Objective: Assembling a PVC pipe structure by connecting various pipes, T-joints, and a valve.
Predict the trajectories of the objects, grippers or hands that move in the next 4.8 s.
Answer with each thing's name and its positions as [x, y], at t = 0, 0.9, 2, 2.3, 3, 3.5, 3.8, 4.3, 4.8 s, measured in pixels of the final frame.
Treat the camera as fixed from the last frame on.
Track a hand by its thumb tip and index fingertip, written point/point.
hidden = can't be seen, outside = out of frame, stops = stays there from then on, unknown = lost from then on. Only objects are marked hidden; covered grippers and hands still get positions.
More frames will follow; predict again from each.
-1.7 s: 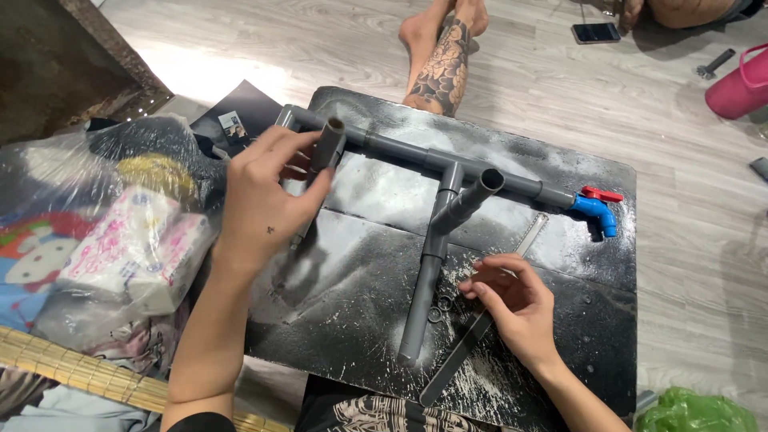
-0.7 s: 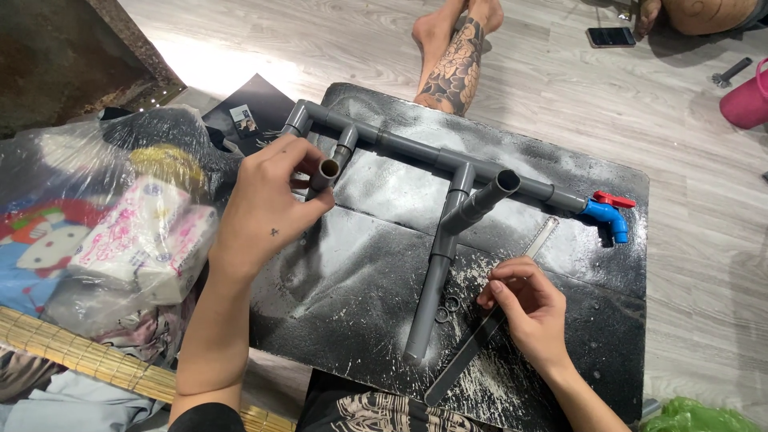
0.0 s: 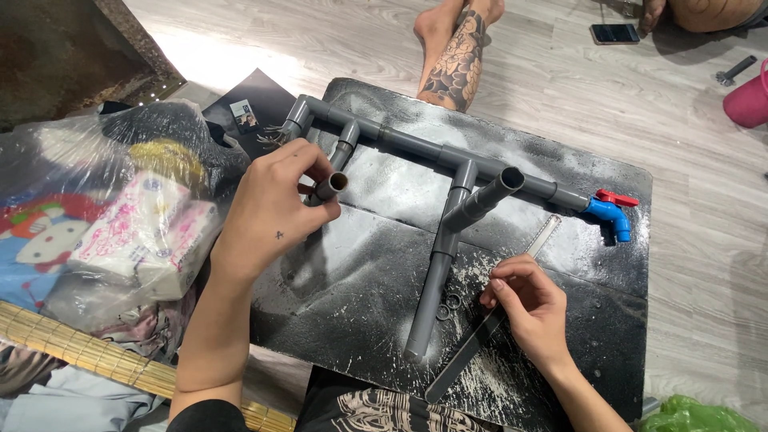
short gray PVC pipe: [330, 187] [321, 192] [320, 183] [320, 183] [362, 205] [407, 245] [405, 277] stops
gray PVC T-joint with attached pipe: [322, 202] [322, 202] [322, 202] [322, 202] [337, 206] [357, 213] [335, 203] [332, 198] [328, 199]
left hand: [335, 203]/[327, 178] [326, 213]/[307, 189] [328, 208]/[320, 193] [329, 206]/[321, 190] [335, 228]/[339, 190] [350, 246]/[363, 208] [322, 224]/[329, 199] [339, 205]/[331, 170] [340, 199]/[332, 165]
right hand: [497, 283]/[494, 277] [488, 286]/[485, 282] [480, 290]/[477, 284] [480, 291]/[476, 286] [424, 362]/[410, 321] stops

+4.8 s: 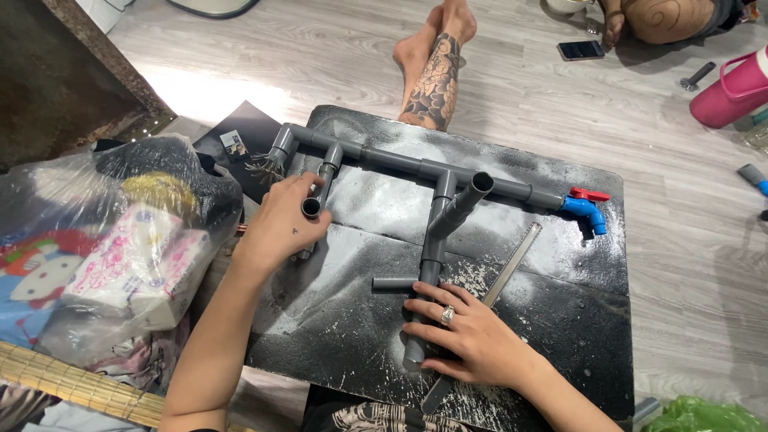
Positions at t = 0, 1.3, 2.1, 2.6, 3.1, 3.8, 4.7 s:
left hand: [327, 213]/[319, 182] [332, 218]/[319, 185] [322, 236]/[335, 161] [327, 228]/[339, 144] [329, 222]/[344, 176] [324, 225]/[339, 168] [325, 224]/[349, 173]

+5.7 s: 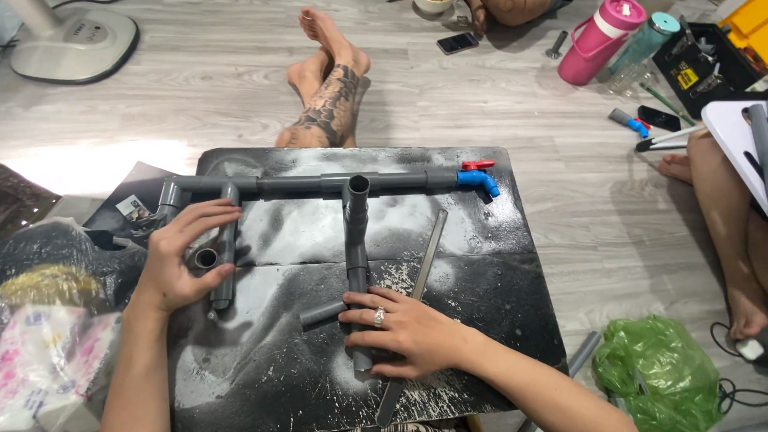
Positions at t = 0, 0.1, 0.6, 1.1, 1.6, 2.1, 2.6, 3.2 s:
short gray PVC pipe: [322, 314] [322, 314] [335, 309] [225, 258] [186, 241] [198, 245] [198, 257] [197, 250]
gray PVC T-joint with attached pipe: [220, 258] [198, 251] stops
left hand: [241, 264]/[236, 216] [222, 262]/[222, 208] [332, 325]/[329, 303] [248, 251]/[250, 237] [167, 233]/[169, 218] [199, 257]/[192, 226] [208, 258]/[203, 237] [191, 248]/[211, 242]

